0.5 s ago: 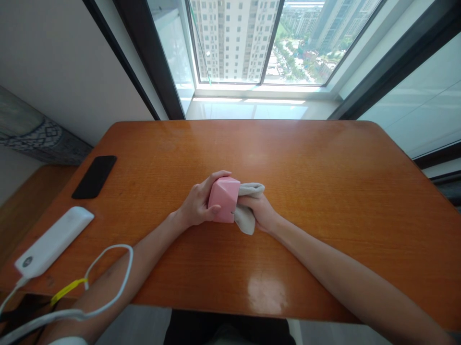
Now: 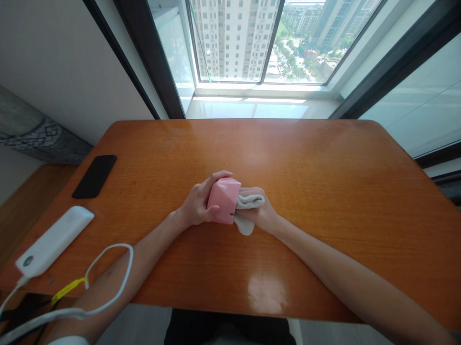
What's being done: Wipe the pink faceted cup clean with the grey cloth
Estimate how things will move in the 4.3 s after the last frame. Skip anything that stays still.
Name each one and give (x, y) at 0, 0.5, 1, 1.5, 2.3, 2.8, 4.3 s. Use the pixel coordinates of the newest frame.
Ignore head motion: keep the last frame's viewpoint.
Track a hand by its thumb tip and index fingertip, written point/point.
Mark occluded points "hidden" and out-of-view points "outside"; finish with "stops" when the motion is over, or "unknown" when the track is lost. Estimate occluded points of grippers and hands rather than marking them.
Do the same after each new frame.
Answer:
pink faceted cup: (224, 200) (224, 200) (223, 197) (222, 195) (236, 182) (236, 191) (231, 192)
grey cloth: (246, 208) (245, 213) (243, 216) (240, 211) (259, 191) (259, 195) (254, 195)
left hand: (221, 212)/(230, 176) (219, 211)/(230, 176) (216, 200)/(230, 174) (214, 190)/(229, 171) (236, 208)/(223, 160) (237, 219)/(227, 166) (233, 217)/(230, 170)
right hand: (226, 211)/(244, 214) (231, 216)/(244, 221) (233, 219)/(239, 220) (215, 220)/(228, 213) (253, 169)/(247, 179) (248, 172)/(239, 189) (235, 197)/(238, 189)

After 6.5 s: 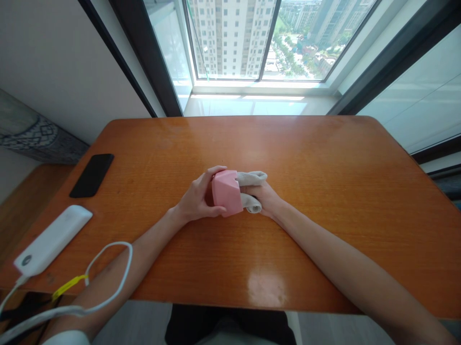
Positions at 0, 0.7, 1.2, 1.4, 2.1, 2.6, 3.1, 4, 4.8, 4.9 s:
pink faceted cup: (228, 193) (230, 191) (232, 188) stops
grey cloth: (249, 191) (252, 189) (255, 188) stops
left hand: (229, 214)/(225, 169) (230, 215)/(227, 172) (232, 213)/(223, 164) (231, 210)/(228, 169) (231, 208)/(227, 168) (232, 219)/(225, 164) stops

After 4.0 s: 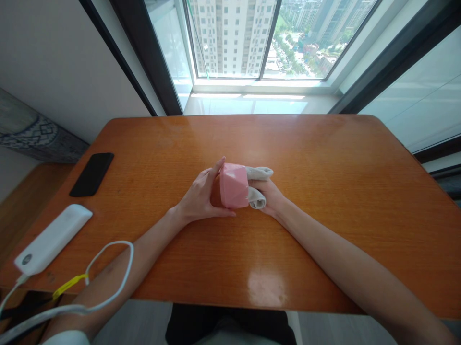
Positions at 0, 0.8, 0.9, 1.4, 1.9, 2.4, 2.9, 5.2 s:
left hand: (234, 219)/(225, 159) (235, 219)/(225, 158) (235, 210)/(226, 161) (235, 217)/(226, 167) (235, 221)/(225, 158) (235, 210)/(226, 161) (232, 208)/(236, 182) (237, 223)/(236, 175)

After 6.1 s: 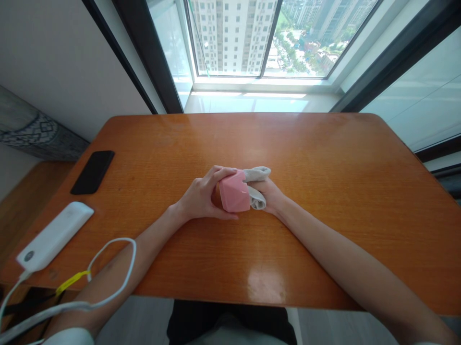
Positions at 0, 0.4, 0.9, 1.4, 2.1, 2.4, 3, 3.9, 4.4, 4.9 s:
pink faceted cup: (235, 190) (232, 190) (232, 191) (232, 192) (230, 193) (230, 193) (224, 195) (228, 195) (226, 197) (225, 199)
grey cloth: (256, 187) (255, 186) (254, 187) (253, 187) (252, 187) (252, 188) (249, 190) (251, 190) (250, 191) (248, 193)
left hand: (237, 221)/(235, 171) (236, 216)/(232, 169) (234, 220)/(232, 175) (236, 218)/(243, 194) (237, 212)/(232, 172) (235, 200)/(231, 173) (210, 183)/(227, 168) (238, 212)/(242, 187) (229, 188)/(233, 176) (221, 173)/(230, 181)
right hand: (239, 185)/(243, 185) (238, 185)/(240, 183) (237, 186)/(238, 184) (237, 186)/(240, 184) (236, 188)/(243, 188) (237, 188)/(242, 187) (236, 192)/(236, 188) (235, 189)/(238, 187) (237, 194)/(241, 193) (233, 197)/(237, 196)

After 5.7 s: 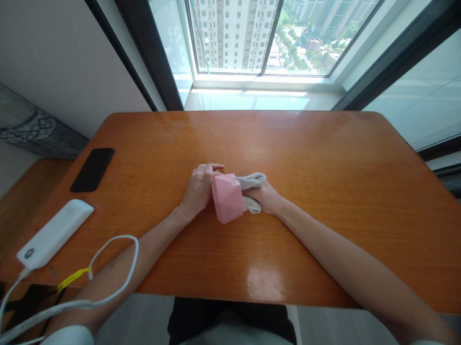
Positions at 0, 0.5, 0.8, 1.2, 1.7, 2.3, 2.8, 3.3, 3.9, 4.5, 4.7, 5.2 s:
left hand: (211, 164)/(225, 177) (212, 164)/(226, 169) (208, 172)/(222, 163) (230, 219)/(243, 205) (228, 193)/(239, 182) (217, 167)/(231, 179) (211, 166)/(228, 178) (213, 164)/(228, 169) (209, 166)/(219, 158) (234, 215)/(241, 204) (235, 216)/(245, 198) (238, 202)/(235, 173)

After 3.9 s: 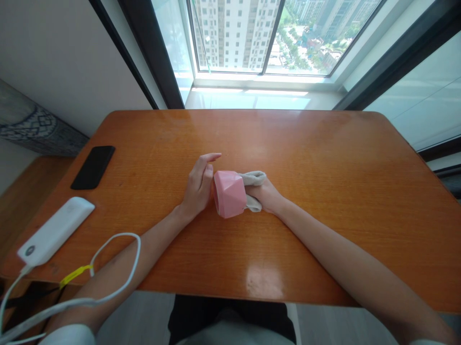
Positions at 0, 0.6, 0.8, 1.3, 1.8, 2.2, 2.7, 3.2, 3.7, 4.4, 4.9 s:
left hand: (211, 165)/(220, 156) (235, 213)/(243, 203) (237, 215)/(247, 196) (240, 201)/(237, 171) (229, 169)/(235, 171) (222, 165)/(232, 173) (218, 162)/(230, 174) (215, 162)/(225, 166) (231, 225)/(234, 204) (237, 202)/(239, 176) (221, 165)/(231, 177)

